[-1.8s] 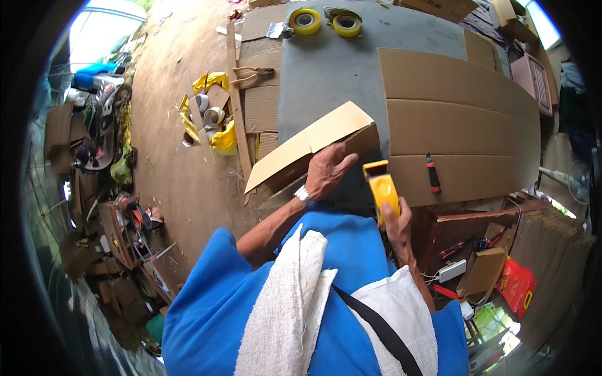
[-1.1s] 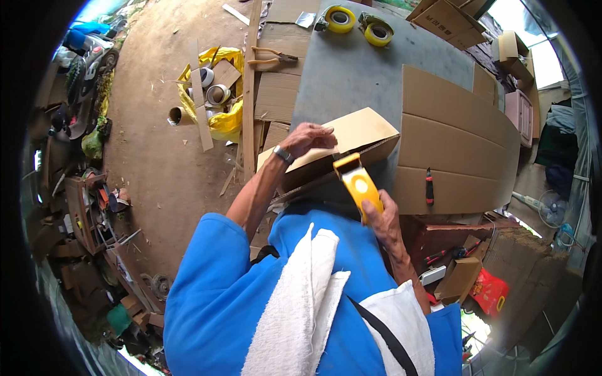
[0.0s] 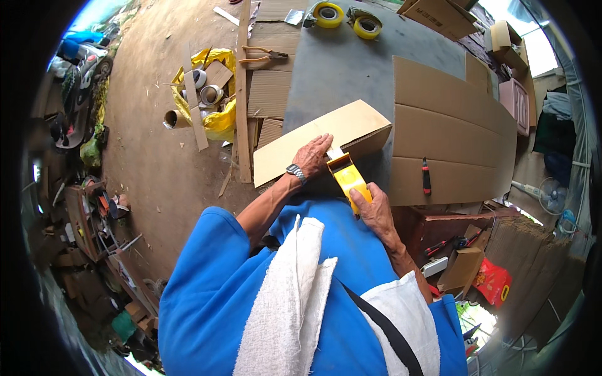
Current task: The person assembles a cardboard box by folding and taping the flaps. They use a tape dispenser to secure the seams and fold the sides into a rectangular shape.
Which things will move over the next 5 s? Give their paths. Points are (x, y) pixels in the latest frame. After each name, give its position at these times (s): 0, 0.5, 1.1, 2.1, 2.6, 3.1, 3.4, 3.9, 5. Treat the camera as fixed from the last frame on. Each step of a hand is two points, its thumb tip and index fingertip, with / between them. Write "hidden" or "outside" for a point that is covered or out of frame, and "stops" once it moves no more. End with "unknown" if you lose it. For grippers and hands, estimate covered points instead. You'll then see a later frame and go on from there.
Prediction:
yellow tape dispenser: (349, 180) (354, 195) (335, 184) (357, 209) (305, 206) (297, 195) (296, 196) (303, 193) (360, 220)
left hand: (326, 156)/(330, 136) (328, 156)/(330, 136) (331, 155)/(329, 134) (334, 182)/(345, 191) (280, 153)/(285, 156) (275, 162)/(275, 146) (289, 180)/(290, 155) (292, 179)/(286, 161) (350, 188)/(354, 199)
right hand: (352, 190)/(358, 196) (358, 206)/(361, 207) (331, 186)/(342, 192) (367, 227)/(369, 221) (311, 220)/(319, 220) (297, 199)/(305, 203) (300, 206)/(308, 210) (300, 196)/(313, 204) (365, 243)/(366, 233)

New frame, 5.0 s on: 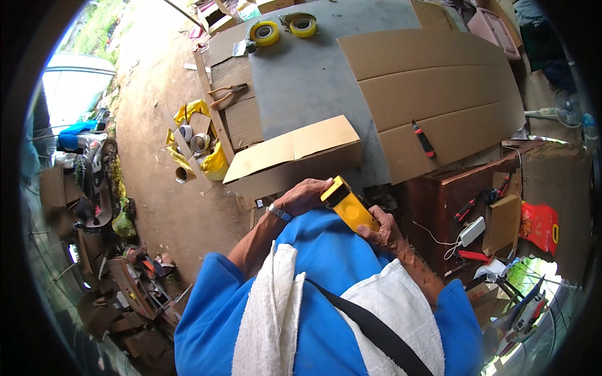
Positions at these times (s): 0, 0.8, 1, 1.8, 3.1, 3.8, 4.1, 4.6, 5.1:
long cardboard box: (295, 157) (289, 160) (289, 161) (300, 149) (286, 125) (293, 161) (297, 163) (295, 160) (291, 169)
yellow tape dispenser: (350, 207) (379, 126) (378, 128) (378, 134) (365, 207) (363, 202) (393, 187) (380, 149) (374, 128)
left hand: (328, 179)/(341, 189) (319, 118)/(316, 124) (320, 120)/(316, 127) (348, 161)/(335, 135) (330, 92)/(312, 94) (346, 158)/(345, 137) (339, 153)/(330, 154) (335, 130)/(340, 135) (325, 131)/(316, 120)
right hand: (359, 229)/(364, 218) (388, 117)/(383, 128) (387, 119)/(382, 130) (388, 124)/(381, 134) (370, 196)/(367, 206) (376, 195)/(366, 199) (404, 190)/(395, 191) (397, 156)/(392, 158) (380, 116)/(379, 127)

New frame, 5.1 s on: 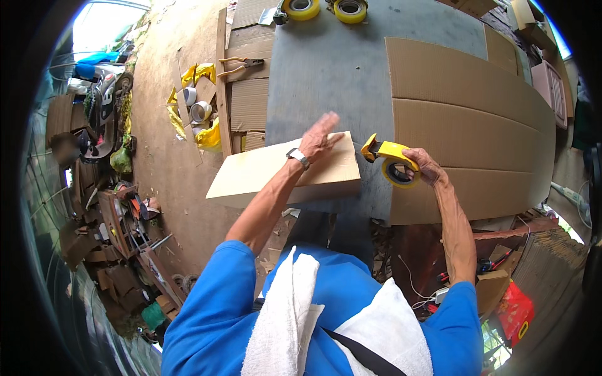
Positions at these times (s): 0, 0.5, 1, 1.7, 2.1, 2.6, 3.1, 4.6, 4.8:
long cardboard box: (287, 171) (292, 169) (294, 170) (291, 158) (289, 165) (288, 165) (288, 166) (295, 141) (286, 146)
yellow tape dispenser: (393, 160) (386, 213) (352, 222) (364, 231) (380, 223) (378, 203) (392, 153) (364, 225) (366, 214)
left hand: (337, 140)/(332, 123) (338, 186)/(332, 153) (344, 183)/(335, 155) (340, 120)/(331, 117) (337, 172)/(332, 154) (353, 161)/(359, 171) (332, 133)/(327, 124) (325, 95)/(314, 93) (324, 142)/(318, 119)
right hand: (404, 150)/(399, 160) (404, 209)/(389, 210) (361, 211)/(351, 219) (378, 224)/(369, 228) (393, 227)/(382, 228) (394, 223)/(397, 216) (404, 138)/(397, 148) (379, 217)/(370, 223) (380, 214)/(369, 218)

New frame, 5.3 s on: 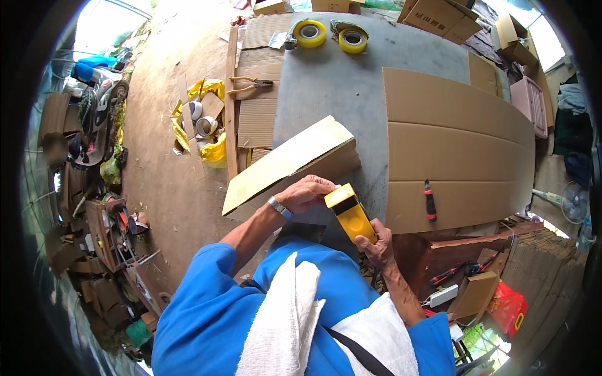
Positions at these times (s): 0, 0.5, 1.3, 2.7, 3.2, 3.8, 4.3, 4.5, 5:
long cardboard box: (293, 164) (294, 163) (293, 166) (280, 143) (305, 189) (297, 180) (282, 143) (282, 147) (278, 130)
yellow tape dispenser: (351, 214) (359, 182) (357, 198) (348, 171) (364, 210) (370, 227) (348, 154) (348, 150) (351, 169)
left hand: (339, 183)/(341, 193) (326, 125)/(324, 126) (302, 124)/(296, 125) (306, 87)/(308, 88) (355, 185)/(359, 170) (314, 149)/(305, 146) (322, 111)/(330, 102) (322, 146)/(326, 117) (301, 92)/(293, 96)
right hand: (357, 236)/(364, 233) (365, 199)/(369, 200) (363, 217)/(372, 219) (351, 185)/(357, 189) (368, 226)/(373, 226) (372, 241)/(374, 241) (354, 167)/(356, 172) (351, 163)/(352, 164) (352, 179)/(356, 185)

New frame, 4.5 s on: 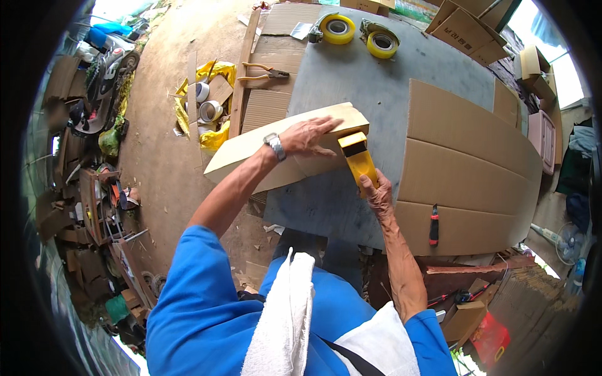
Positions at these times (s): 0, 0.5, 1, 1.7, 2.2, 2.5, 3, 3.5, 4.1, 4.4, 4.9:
long cardboard box: (287, 146) (285, 128) (327, 187) (327, 191) (327, 191) (327, 191) (327, 191) (323, 192) (327, 191) (327, 187) (326, 196)
yellow tape dispenser: (359, 160) (358, 180) (386, 197) (384, 258) (385, 218) (394, 210) (401, 216) (379, 200) (375, 201) (374, 196) (370, 199)
left hand: (332, 152)/(340, 121) (317, 90)/(307, 92) (335, 138)/(329, 132) (367, 234)/(376, 242) (301, 149)/(309, 154) (310, 161)/(319, 183) (355, 175)/(366, 176) (338, 156)/(341, 156) (346, 199)/(338, 164) (343, 197)/(334, 164) (333, 162)/(327, 155)
right hand: (362, 175)/(362, 176) (359, 191)/(361, 197) (389, 205)/(387, 212) (392, 279)/(395, 272) (396, 238)/(400, 235) (406, 227)/(407, 223) (415, 235)/(416, 228) (393, 217)/(396, 213) (389, 216)/(392, 214) (382, 209)/(384, 208) (383, 216)/(386, 215)

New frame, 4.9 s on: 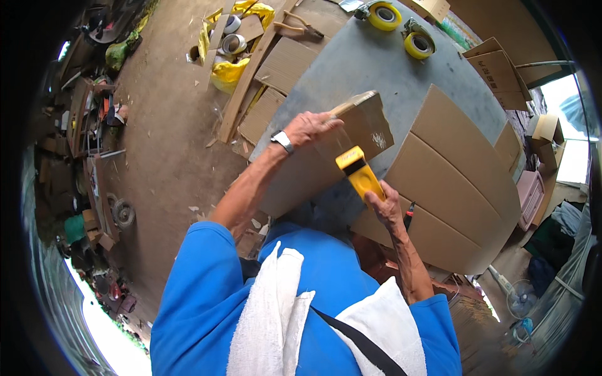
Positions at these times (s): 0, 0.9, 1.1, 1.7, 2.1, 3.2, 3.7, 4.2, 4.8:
long cardboard box: (318, 158) (333, 159) (337, 154) (321, 142) (307, 106) (291, 100) (322, 129) (314, 127) (314, 127)
yellow tape dispenser: (360, 174) (370, 200) (364, 190) (368, 200) (347, 139) (333, 131) (354, 166) (375, 202) (361, 184)
left hand: (338, 128)/(334, 120) (346, 119)/(337, 132) (335, 156)/(339, 139) (318, 117)/(320, 109) (302, 101)/(304, 69) (275, 73)/(283, 69) (337, 116)/(325, 108) (355, 158)/(346, 140) (310, 118)/(315, 124)
right hand: (367, 193)/(369, 194) (372, 215)/(375, 217) (365, 206)/(370, 207) (370, 215)/(372, 215) (353, 154)/(353, 157) (331, 142)/(339, 143) (356, 177)/(362, 188) (377, 222)/(375, 221) (369, 206)/(372, 205)

